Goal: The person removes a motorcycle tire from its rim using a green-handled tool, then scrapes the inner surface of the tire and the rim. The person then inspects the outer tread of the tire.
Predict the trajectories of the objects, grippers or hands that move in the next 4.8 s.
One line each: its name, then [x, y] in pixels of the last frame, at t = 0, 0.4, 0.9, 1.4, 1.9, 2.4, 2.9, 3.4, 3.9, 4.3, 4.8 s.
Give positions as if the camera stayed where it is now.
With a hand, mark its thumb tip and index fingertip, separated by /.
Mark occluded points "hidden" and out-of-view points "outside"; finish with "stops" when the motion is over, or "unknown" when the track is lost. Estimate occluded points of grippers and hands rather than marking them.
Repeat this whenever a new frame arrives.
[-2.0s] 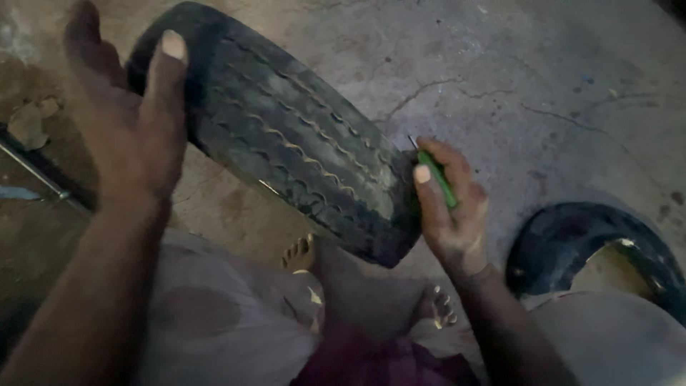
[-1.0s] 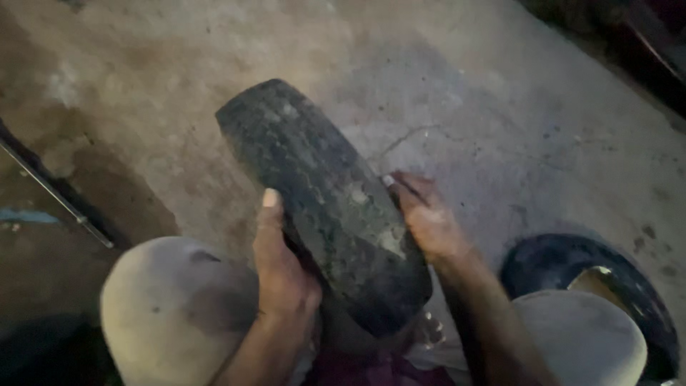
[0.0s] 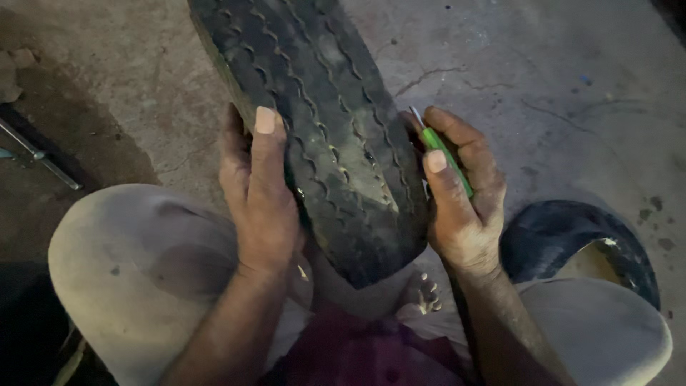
worn black tire: [319, 123] [325, 128] [338, 126] [323, 114] [320, 118] [361, 128] [337, 125] stops
green-handled screwdriver: [442, 152] [440, 148] [451, 131] hidden hidden hidden [517, 143] [442, 179] [436, 180] [431, 176] [473, 123]
left hand: [263, 117]/[264, 87] [298, 140]/[254, 87] [338, 175]/[269, 113] [271, 171]/[316, 161] [266, 170]/[312, 161] [358, 197]/[323, 138] [327, 178]/[300, 127] [342, 185]/[309, 129] [344, 183]/[309, 129] [341, 184]/[309, 129] [332, 174]/[308, 125]
right hand: [439, 155]/[436, 118] [423, 150]/[438, 115] [439, 132]/[447, 99] [418, 147]/[401, 134] [404, 152]/[383, 147] [426, 150]/[427, 120] [506, 139]/[506, 109] [428, 184]/[426, 155] [429, 182]/[421, 158] [429, 177]/[419, 161] [479, 141]/[472, 111]

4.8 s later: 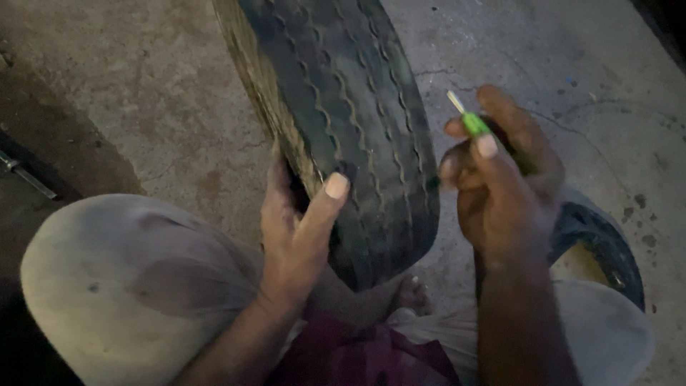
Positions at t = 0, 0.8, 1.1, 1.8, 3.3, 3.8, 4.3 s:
worn black tire: [338, 129] [334, 122] [354, 136] [360, 137] [342, 103] [364, 144] [369, 151]
green-handled screwdriver: [479, 131] hidden hidden [502, 133] hidden hidden hidden
left hand: [334, 182]/[307, 128] [314, 189]/[313, 159] [364, 210]/[324, 150] [368, 211]/[312, 138] [369, 204]/[324, 155] [359, 195]/[349, 162] [347, 184]/[340, 155]
right hand: [485, 149]/[479, 119] [405, 161]/[386, 146] [425, 155]/[408, 134] [495, 142]/[496, 114] [402, 153]/[387, 131] [445, 137]/[410, 132] [475, 143]/[430, 133]

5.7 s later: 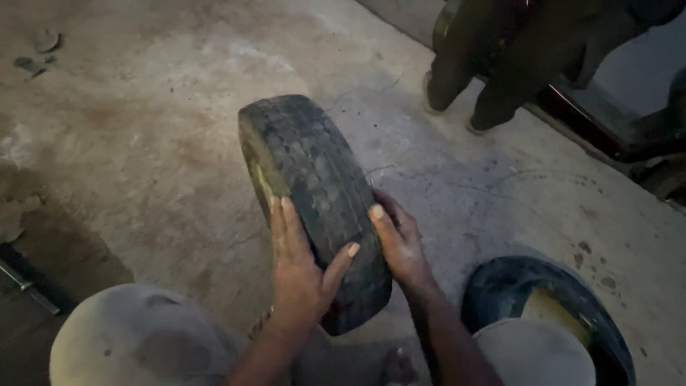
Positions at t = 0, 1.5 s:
worn black tire: [317, 204] [373, 182]
left hand: [352, 249]/[282, 202] [389, 232]/[395, 155]
right hand: [375, 208]/[366, 191] [461, 184]/[491, 168]

